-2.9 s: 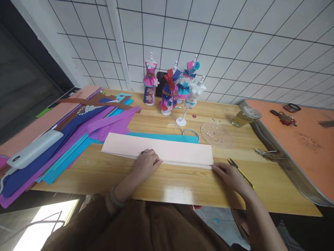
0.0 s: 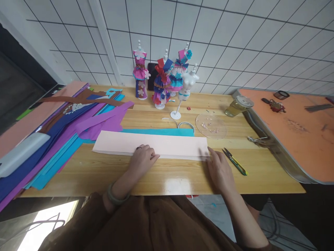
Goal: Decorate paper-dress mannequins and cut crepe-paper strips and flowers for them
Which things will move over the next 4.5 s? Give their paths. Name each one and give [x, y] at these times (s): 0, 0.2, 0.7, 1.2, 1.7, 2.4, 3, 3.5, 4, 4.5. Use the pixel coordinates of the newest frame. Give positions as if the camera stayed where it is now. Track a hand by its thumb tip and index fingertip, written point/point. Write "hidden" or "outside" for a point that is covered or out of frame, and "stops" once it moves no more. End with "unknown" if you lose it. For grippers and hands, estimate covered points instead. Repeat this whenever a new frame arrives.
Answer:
left hand: [158, 156]/[153, 158] [158, 156]/[153, 158] [157, 156]/[154, 159] [158, 156]/[154, 159] [158, 157]/[154, 158] [143, 158]/[142, 159] [108, 155]/[110, 156] [106, 152]/[104, 155] [102, 152]/[100, 156] [102, 152]/[96, 156]
right hand: [210, 161]/[209, 148] [206, 164]/[198, 156] [203, 165]/[196, 159] [190, 167]/[184, 158] [172, 168]/[171, 158] [162, 168]/[160, 159] stops

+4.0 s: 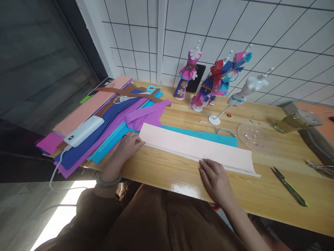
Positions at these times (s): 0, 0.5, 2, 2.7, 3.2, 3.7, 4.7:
left hand: [144, 142]/[141, 145] [144, 141]/[138, 144] [135, 140]/[138, 139] [196, 181]/[192, 159] [189, 174]/[182, 155] [176, 167]/[168, 149] [159, 159]/[153, 143]

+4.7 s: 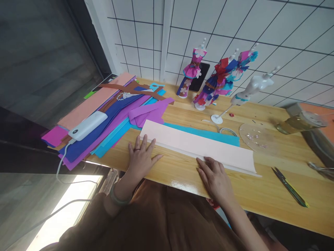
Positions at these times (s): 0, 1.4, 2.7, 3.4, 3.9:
left hand: [161, 155]/[155, 140] [186, 170]/[185, 153] [161, 152]/[154, 138] stops
right hand: [200, 170]/[198, 159] [221, 179]/[221, 166] [243, 187]/[249, 175] [251, 180]/[248, 177] [202, 141]/[200, 139]

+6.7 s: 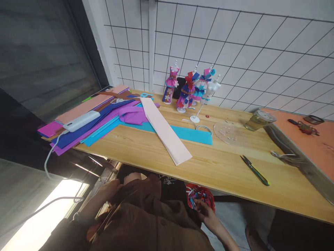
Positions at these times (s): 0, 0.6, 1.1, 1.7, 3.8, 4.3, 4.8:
pale pink crepe-paper strip: [163, 130] [164, 130] [164, 130] [163, 130] [167, 124] stops
black and yellow snips: [255, 171] [255, 171] [255, 171] [255, 171] [248, 159] [189, 153] [187, 144]
left hand: [122, 184]/[118, 188] [165, 188]/[168, 186] [164, 148]/[169, 149] [167, 145]/[172, 142] [172, 134]/[174, 130] stops
right hand: [197, 214]/[188, 205] [182, 169]/[180, 162] [170, 160]/[168, 158] [182, 147]/[183, 144] [247, 164]/[243, 162] [179, 152]/[180, 156] [176, 144]/[176, 150]

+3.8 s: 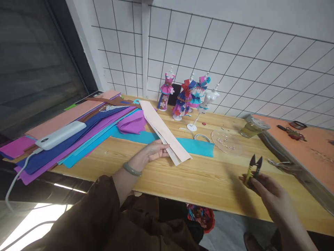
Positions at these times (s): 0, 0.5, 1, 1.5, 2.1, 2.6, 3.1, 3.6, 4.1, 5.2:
black and yellow snips: [253, 173] [193, 172] [189, 160] [189, 161] [196, 186] [188, 174] [187, 173] [186, 172] [185, 171] [181, 166]
left hand: [171, 147]/[173, 141] [171, 145]/[173, 140] [174, 147]/[176, 142] [176, 155]/[177, 143] [176, 153]/[176, 141] [176, 153]/[176, 141] [176, 154]/[176, 141] [175, 155]/[176, 142] stops
right hand: [253, 178]/[248, 175] [182, 172]/[182, 174] [177, 161]/[177, 166] [179, 161]/[177, 165] [193, 176]/[189, 186] [185, 165]/[181, 175] [185, 163]/[181, 173] [184, 164]/[182, 174] [184, 163]/[181, 173] [181, 157]/[178, 167]

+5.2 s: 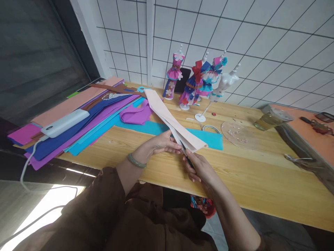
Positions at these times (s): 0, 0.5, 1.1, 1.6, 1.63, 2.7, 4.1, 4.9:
pale pink crepe-paper strip: [171, 121] [171, 121] [171, 121] [171, 121] [171, 121] [168, 121] [176, 131] [176, 132]
black and yellow snips: [188, 159] [188, 158] [187, 158] [184, 152] [184, 152] [184, 152] [199, 169] [200, 177]
left hand: [183, 149]/[183, 135] [182, 149]/[182, 135] [182, 148]/[182, 136] [182, 150]/[182, 137] [182, 150]/[183, 137] [175, 136]/[176, 135] [181, 150]/[182, 144] [181, 149]/[183, 143]
right hand: [188, 149]/[184, 159] [186, 150]/[184, 159] [187, 149]/[184, 160] [184, 144]/[180, 153] [184, 144]/[181, 153] [183, 145]/[181, 153] [197, 158]/[187, 165] [196, 164]/[192, 177]

